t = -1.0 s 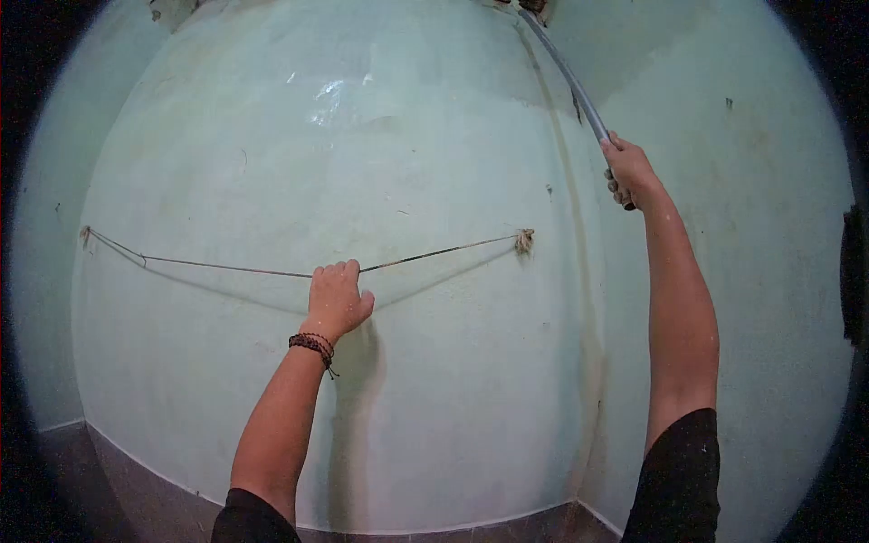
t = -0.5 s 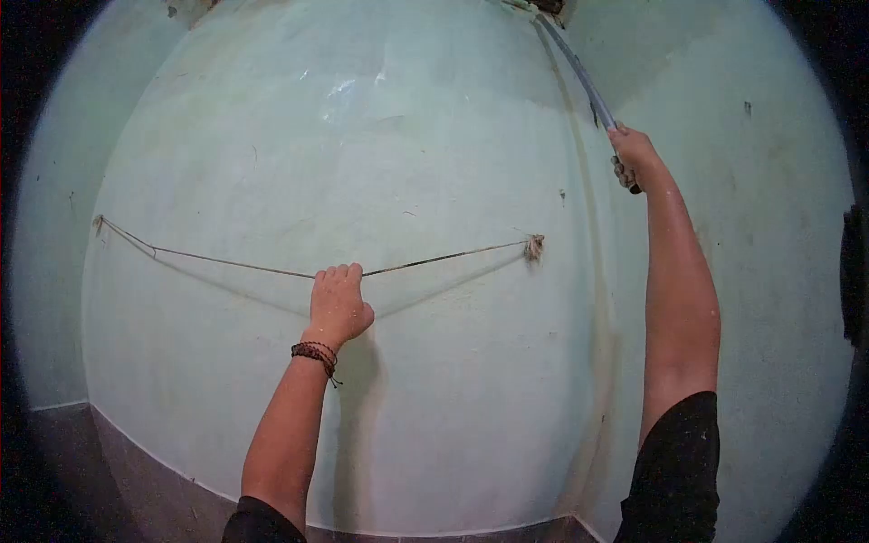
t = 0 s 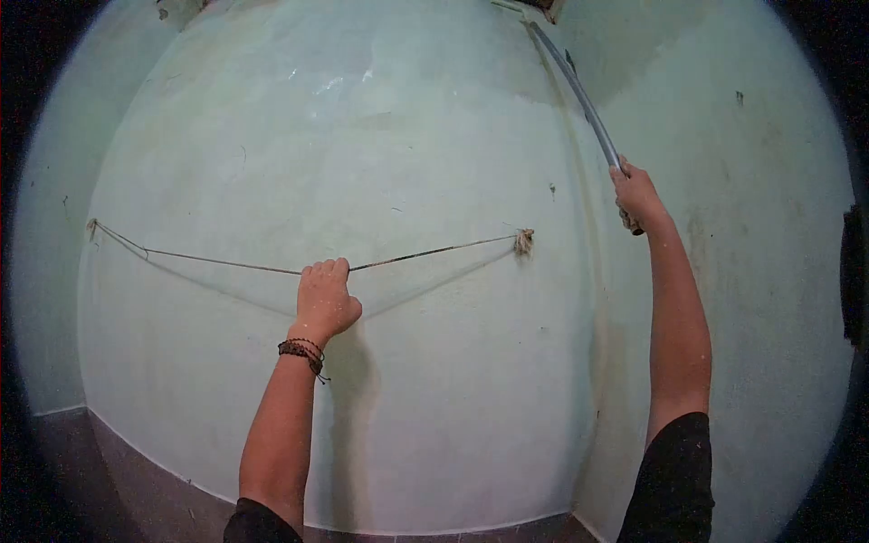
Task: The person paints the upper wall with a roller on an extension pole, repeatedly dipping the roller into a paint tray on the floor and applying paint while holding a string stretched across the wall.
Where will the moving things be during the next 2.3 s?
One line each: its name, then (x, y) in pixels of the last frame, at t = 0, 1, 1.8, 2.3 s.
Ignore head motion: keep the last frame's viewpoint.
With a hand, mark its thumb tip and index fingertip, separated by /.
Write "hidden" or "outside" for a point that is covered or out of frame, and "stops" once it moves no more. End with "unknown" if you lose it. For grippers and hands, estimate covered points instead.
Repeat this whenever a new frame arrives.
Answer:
paint roller on grey extension pole: (589, 111) (588, 123) (579, 95) (583, 104)
right hand: (614, 165)/(616, 162) (626, 200)/(631, 186) (604, 154)/(610, 143) (608, 168)/(617, 147)

